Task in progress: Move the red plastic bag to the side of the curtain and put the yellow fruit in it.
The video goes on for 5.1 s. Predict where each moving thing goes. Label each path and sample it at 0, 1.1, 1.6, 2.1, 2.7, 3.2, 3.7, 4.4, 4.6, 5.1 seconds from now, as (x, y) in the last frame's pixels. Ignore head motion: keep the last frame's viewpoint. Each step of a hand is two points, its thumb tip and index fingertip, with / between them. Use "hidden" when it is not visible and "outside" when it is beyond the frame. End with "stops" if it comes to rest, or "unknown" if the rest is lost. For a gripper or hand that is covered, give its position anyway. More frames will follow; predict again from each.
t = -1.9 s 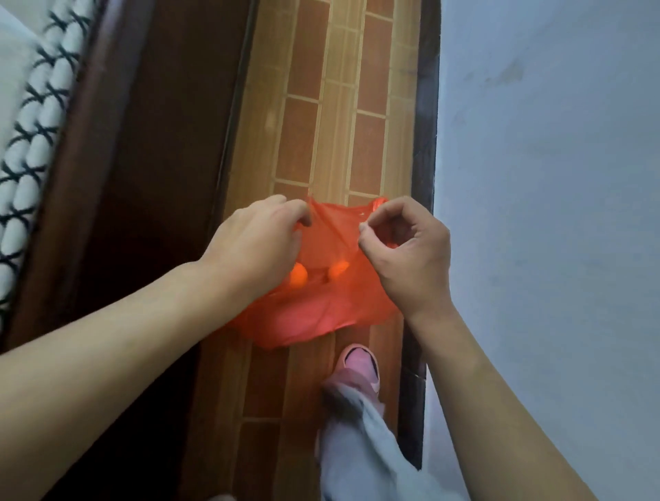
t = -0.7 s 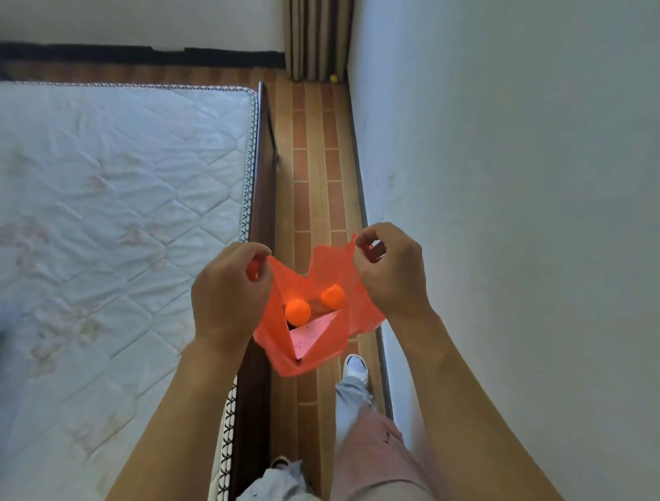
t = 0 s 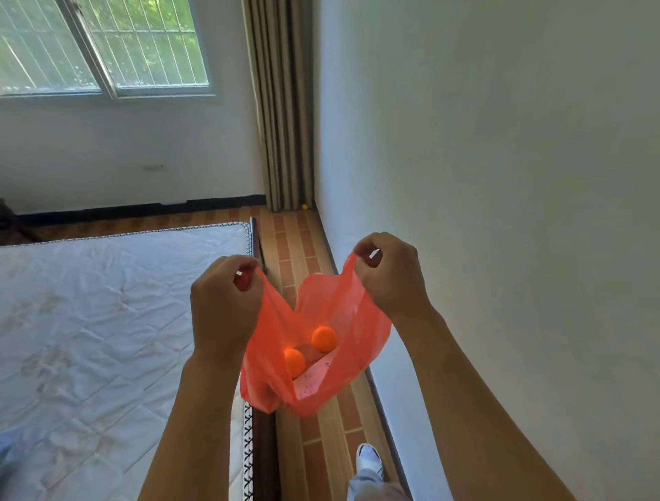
red plastic bag: (311, 344) (342, 228) (316, 204) (287, 174) (275, 147) (276, 130) (266, 114) (249, 96) (248, 96) (256, 110)
left hand: (253, 272)/(257, 262) (297, 189)/(302, 182) (286, 161)/(290, 156) (267, 143)/(271, 138) (252, 123)/(256, 119) (255, 110)/(259, 106) (250, 96)/(253, 93) (233, 84)/(235, 80) (232, 83)/(234, 79) (240, 103)/(242, 100)
right hand: (362, 259)/(357, 256) (365, 178)/(362, 175) (344, 160)/(339, 157) (321, 135)/(316, 132) (302, 115)/(298, 113) (292, 105)/(288, 102) (285, 95)/(281, 92) (271, 76)/(266, 73) (269, 76)/(265, 74) (272, 100)/(268, 97)

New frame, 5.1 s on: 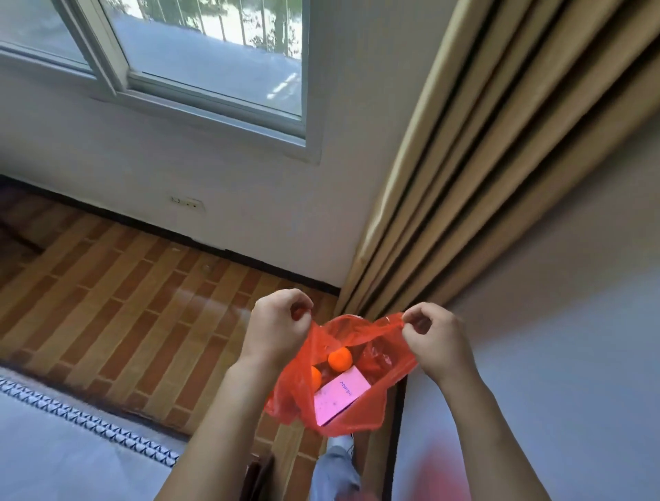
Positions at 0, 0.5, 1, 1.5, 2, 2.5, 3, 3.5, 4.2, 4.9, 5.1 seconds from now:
red plastic bag: (338, 374) (353, 319) (330, 344) (321, 364) (311, 378) (313, 376) (318, 378) stops
left hand: (302, 314)/(312, 308) (312, 322)/(319, 317) (300, 331)/(306, 327) (297, 346)/(300, 345) (277, 375)/(279, 374) (278, 366)/(275, 359) (305, 387)/(313, 372) (302, 405)/(306, 400) (303, 393)/(316, 390) (320, 394)/(321, 387) (318, 384)/(321, 367)
right hand: (411, 329)/(404, 325) (393, 325)/(387, 320) (366, 341)/(363, 338) (355, 348)/(352, 347) (337, 366)/(338, 350) (342, 368)/(347, 362) (327, 381)/(314, 361) (341, 359)/(332, 350) (340, 373)/(327, 367) (338, 370)/(337, 354) (342, 377)/(342, 360)

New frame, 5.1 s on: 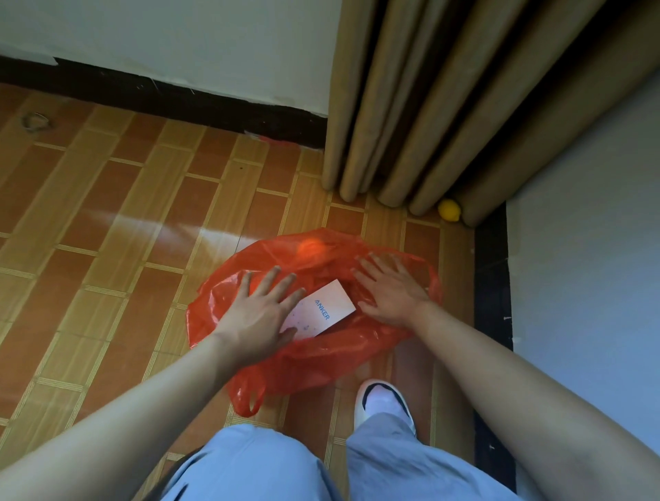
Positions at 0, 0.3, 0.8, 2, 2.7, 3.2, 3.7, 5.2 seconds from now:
yellow lemon: (449, 211) (449, 211) (449, 211) (438, 215) (428, 240) (405, 214) (323, 288) (293, 278)
left hand: (299, 324)/(303, 283) (310, 327)/(309, 280) (363, 278)/(358, 237) (305, 295)/(318, 261) (303, 281)/(319, 253) (300, 272)/(303, 237) (268, 274)/(270, 259) (278, 342)/(261, 303)
right hand: (358, 301)/(354, 267) (363, 291)/(360, 260) (419, 226)/(425, 206) (444, 238)/(438, 214) (437, 244)/(424, 229) (403, 226)/(402, 197) (326, 298)/(315, 274) (392, 276)/(395, 249)

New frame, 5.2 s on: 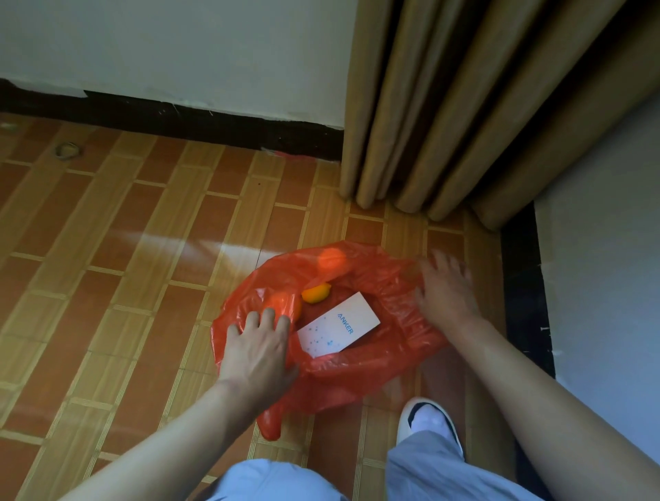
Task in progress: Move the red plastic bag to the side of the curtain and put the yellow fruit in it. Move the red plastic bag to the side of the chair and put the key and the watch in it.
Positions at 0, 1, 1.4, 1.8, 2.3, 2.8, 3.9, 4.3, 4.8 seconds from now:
red plastic bag: (325, 325) (331, 323) (345, 350) hidden hidden hidden hidden hidden hidden
yellow lemon: (316, 292) (319, 279) (330, 272) hidden hidden hidden hidden hidden hidden
left hand: (304, 358)/(284, 319) (263, 302)/(265, 294) (170, 337)/(186, 336) unknown
right hand: (418, 287)/(418, 258) (417, 248)/(407, 244) (467, 265)/(451, 257) unknown

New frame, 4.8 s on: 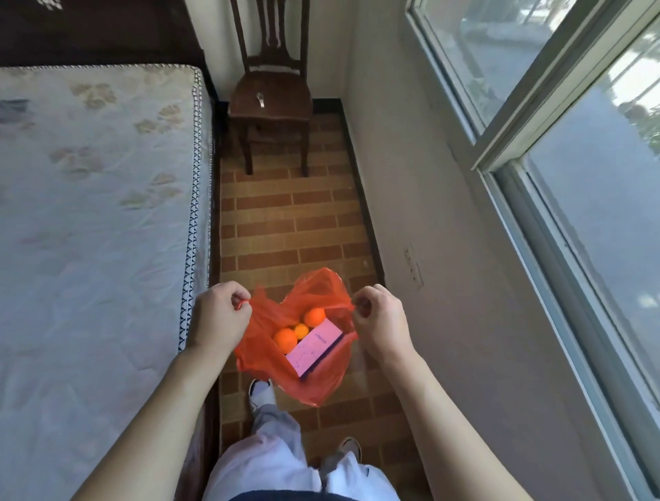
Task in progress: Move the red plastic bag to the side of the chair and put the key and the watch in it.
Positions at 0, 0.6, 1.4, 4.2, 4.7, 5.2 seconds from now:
red plastic bag: (302, 337) (267, 290) (285, 280) (271, 285) (276, 292) (270, 292)
yellow lemon: (301, 331) (277, 296) (286, 291) (288, 296) stops
left hand: (240, 305)/(249, 301) (220, 271)/(228, 267) (251, 271)/(256, 269) (280, 302)/(282, 299) unknown
right hand: (360, 312)/(355, 309) (325, 281)/(318, 277) (323, 280)/(319, 279) (293, 282)/(290, 269) (298, 288)/(297, 274) (295, 294)/(297, 280)

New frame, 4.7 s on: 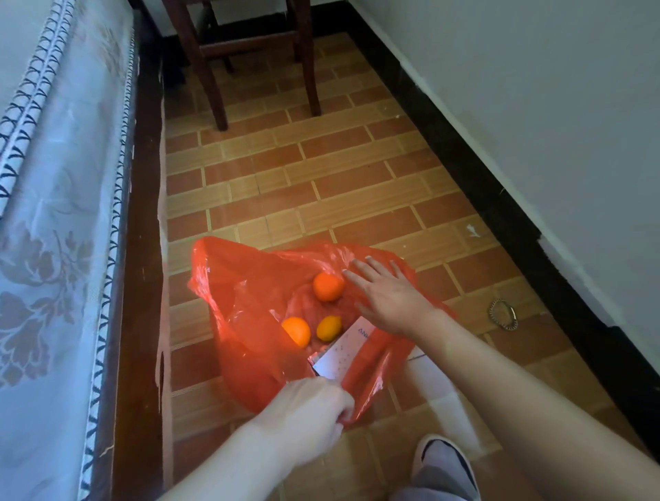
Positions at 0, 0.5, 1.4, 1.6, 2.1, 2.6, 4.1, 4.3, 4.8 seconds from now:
red plastic bag: (304, 322) (287, 324) (325, 346) (319, 338) (295, 333) (314, 335) (310, 326) stops
metal wristwatch: (503, 315) (503, 315) (503, 315) (503, 315) (503, 315) (503, 315) (503, 315) (490, 323) (472, 325)
right hand: (355, 300)/(346, 266) (350, 318)/(347, 283) (360, 330)/(348, 294) (337, 360)/(314, 330) (347, 310)/(333, 272) (358, 308)/(355, 277) (488, 344)/(500, 316) (486, 345)/(491, 329) (468, 343)/(466, 328)

